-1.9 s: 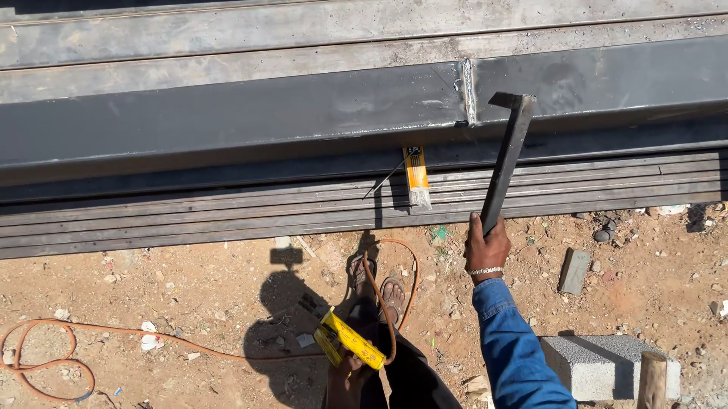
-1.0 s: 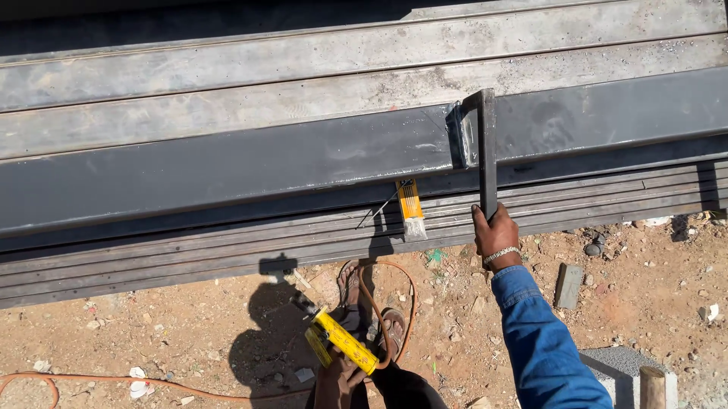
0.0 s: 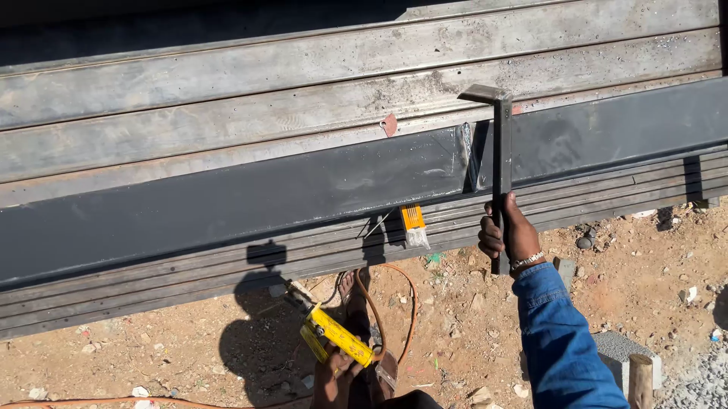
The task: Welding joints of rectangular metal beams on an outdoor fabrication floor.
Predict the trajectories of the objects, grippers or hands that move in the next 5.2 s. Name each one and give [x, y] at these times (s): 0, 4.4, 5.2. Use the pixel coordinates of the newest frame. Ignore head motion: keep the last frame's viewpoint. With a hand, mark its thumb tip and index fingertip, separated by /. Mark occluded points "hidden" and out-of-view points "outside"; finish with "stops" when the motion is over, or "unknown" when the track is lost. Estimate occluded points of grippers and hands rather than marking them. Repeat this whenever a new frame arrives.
yellow electrode holder with welding rod: [330, 331] [494, 284] [470, 189]
right hand: [512, 191]/[490, 213] [478, 322]/[476, 281] [446, 227]/[482, 189]

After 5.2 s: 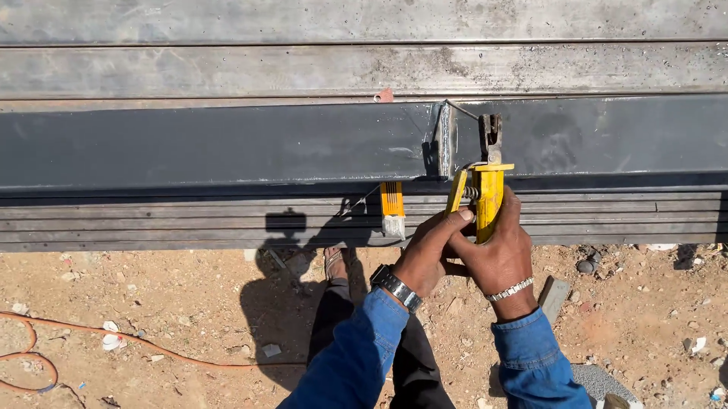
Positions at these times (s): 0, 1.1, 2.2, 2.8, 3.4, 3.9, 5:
left hand: [462, 216]/[478, 214] [458, 203]/[475, 204] stops

